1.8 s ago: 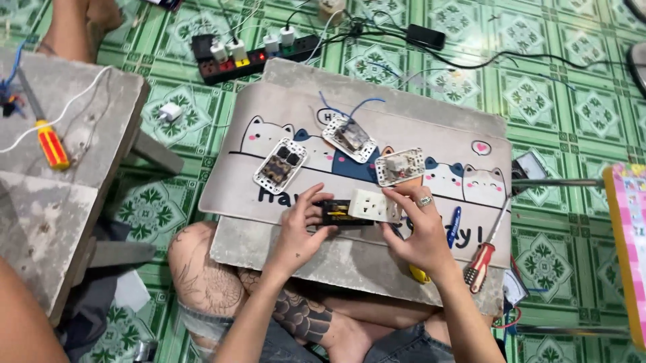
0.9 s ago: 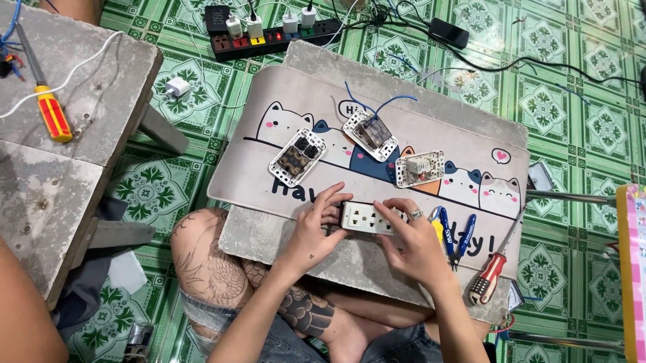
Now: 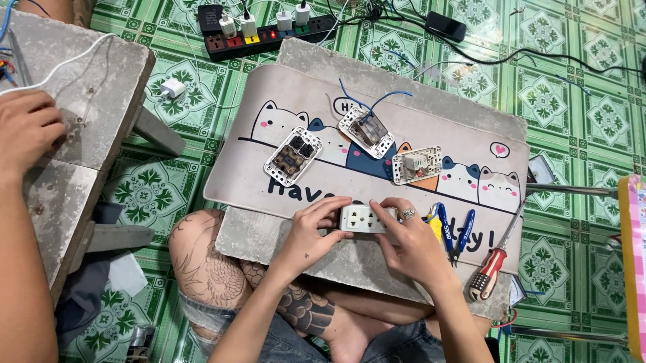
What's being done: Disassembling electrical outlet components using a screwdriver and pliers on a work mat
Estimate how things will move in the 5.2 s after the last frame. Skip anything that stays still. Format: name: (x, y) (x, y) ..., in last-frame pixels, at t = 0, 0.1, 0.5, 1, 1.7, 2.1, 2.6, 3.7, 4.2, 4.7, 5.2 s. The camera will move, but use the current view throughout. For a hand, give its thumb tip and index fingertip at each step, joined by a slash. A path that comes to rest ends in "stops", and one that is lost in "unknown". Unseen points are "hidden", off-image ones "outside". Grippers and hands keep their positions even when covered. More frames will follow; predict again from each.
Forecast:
white socket faceplate: (362, 219) (362, 219) (366, 219) (365, 223) (361, 221) (363, 220) (367, 212) (424, 173) (411, 171) (386, 163) (392, 171)
black socket base with blue wires: (339, 219) hidden hidden hidden hidden hidden (363, 227) (417, 185) (400, 179) (372, 162) (378, 168)
left hand: (351, 233)/(352, 201) (350, 232)/(351, 200) (345, 233)/(351, 197) (340, 233)/(351, 202) (350, 236)/(351, 205) (353, 235)/(353, 203) (355, 234)/(348, 198) (424, 193)/(403, 140) (414, 184)/(418, 162) (392, 177)/(400, 168) (390, 187)/(409, 172)
right hand: (379, 236)/(371, 204) (380, 236)/(372, 205) (381, 236)/(367, 208) (381, 240)/(367, 213) (379, 238)/(366, 211) (378, 235)/(369, 206) (378, 234)/(380, 210) (439, 188)/(446, 177) (430, 198)/(422, 195) (469, 219)/(472, 210) (505, 279)/(492, 250)

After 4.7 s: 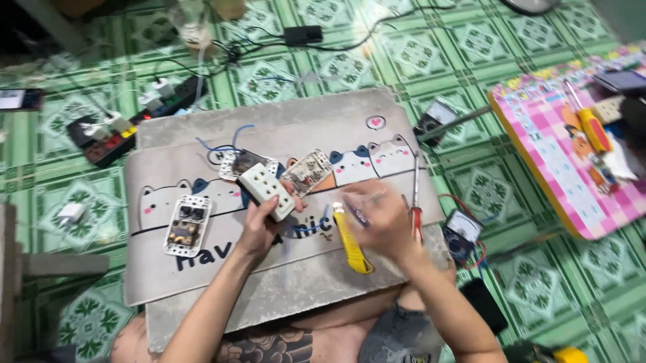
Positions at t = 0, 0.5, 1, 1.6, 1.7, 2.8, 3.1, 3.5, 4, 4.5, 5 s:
screwdriver with stars-and-stripes handle: (416, 220) (415, 227) (335, 124) (289, 136) (290, 139) (287, 161) (281, 144) (260, 156) (266, 145) (262, 134) (263, 137)
left hand: (277, 199)/(283, 186) (273, 212)/(286, 188) (249, 185)/(275, 183) (231, 181)/(273, 194) (233, 182)/(274, 194) (232, 180)/(272, 187) (240, 184)/(278, 190) (240, 178)/(275, 187) (237, 174)/(269, 189) stops
right hand: (344, 206)/(340, 198) (435, 228)/(406, 211) (302, 143)/(314, 125) (264, 155)/(272, 132) (264, 158)/(272, 134) (257, 177)/(263, 151) (256, 168)/(263, 142) (243, 178)/(239, 174) (254, 178)/(243, 156) (246, 179)/(246, 167) (239, 183)/(245, 171)

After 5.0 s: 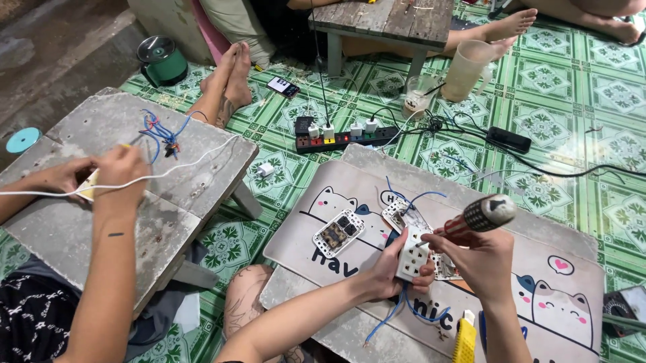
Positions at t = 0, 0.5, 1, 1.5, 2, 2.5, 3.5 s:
white socket faceplate: (414, 253) (414, 254) (409, 245) (412, 251) (411, 249) (434, 281) (443, 284)
black socket base with blue wires: hidden hidden hidden hidden (397, 249) (424, 267) (432, 277)
screwdriver with stars-and-stripes handle: (470, 221) (472, 214) (484, 227) (496, 232) (506, 234) outside outside
left hand: (409, 226)/(425, 261) (404, 226)/(430, 254) (393, 218)/(425, 245) (398, 226)/(424, 253) (402, 223)/(419, 264) (436, 263)/(438, 300) (445, 280)/(445, 303)
right hand: (424, 241)/(434, 235) (423, 236)/(430, 229) (438, 233)/(444, 209) (446, 233)/(495, 190) (519, 243)/(610, 201) outside outside

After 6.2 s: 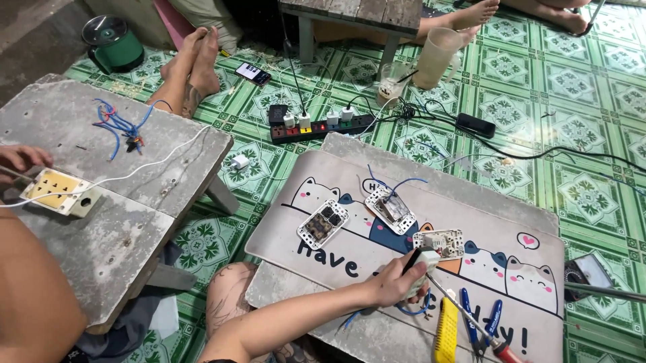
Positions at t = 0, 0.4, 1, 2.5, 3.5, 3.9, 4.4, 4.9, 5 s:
black socket base with blue wires: (412, 262) (411, 263) (410, 262) (428, 262) (419, 257) (415, 254) stops
screwdriver with stars-and-stripes handle: hidden outside outside hidden hidden (509, 355) stops
left hand: (427, 263)/(430, 278) (423, 268)/(432, 264) (425, 268)/(432, 270) (436, 267)/(440, 253) (419, 265)/(424, 257) (428, 258)/(435, 260) (427, 257)/(432, 264) (428, 258)/(435, 256) (429, 259)/(437, 254)

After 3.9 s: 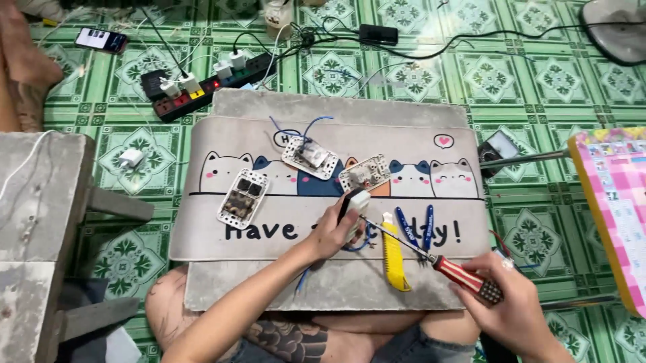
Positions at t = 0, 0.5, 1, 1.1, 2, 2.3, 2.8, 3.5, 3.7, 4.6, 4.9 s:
screwdriver with stars-and-stripes handle: (450, 269) (449, 270) (451, 264) (452, 266) (455, 263) (454, 258) (456, 257) (455, 260) (451, 266) (448, 271) (448, 270)
right hand: (454, 287)/(464, 268) (457, 281)/(463, 264) (466, 280)/(468, 264) (458, 291)/(469, 257) (479, 284)/(486, 260) (486, 275)/(488, 256) (482, 280)/(492, 251) (472, 282)/(480, 260) (473, 282)/(468, 272) (453, 285)/(455, 265) (454, 283)/(454, 267)

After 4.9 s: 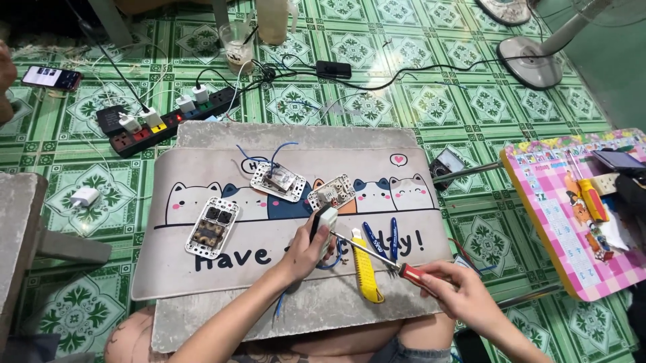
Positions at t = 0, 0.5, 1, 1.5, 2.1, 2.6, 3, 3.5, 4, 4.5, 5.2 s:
screwdriver with stars-and-stripes handle: (412, 274) (411, 276) (414, 270) (413, 271) (411, 274) (411, 273) (412, 274) (413, 271) (410, 262) (416, 255) (417, 256)
left hand: (328, 226)/(337, 217) (328, 225)/(338, 218) (329, 225)/(337, 220) (328, 227)/(337, 222) (329, 226)/(335, 226) (327, 225)/(335, 225) (328, 228)/(336, 225) (327, 225)/(337, 224) (315, 215)/(328, 241) (322, 220)/(331, 223) (322, 219)/(332, 224)
right hand: (419, 285)/(417, 271) (412, 298)/(424, 274) (419, 286)/(430, 271) (420, 285)/(428, 271) (421, 278)/(411, 274) (420, 280)/(416, 269) (421, 283)/(423, 277) (424, 287)/(429, 267) (422, 288)/(437, 256) (438, 281)/(452, 250) (443, 276)/(461, 243)

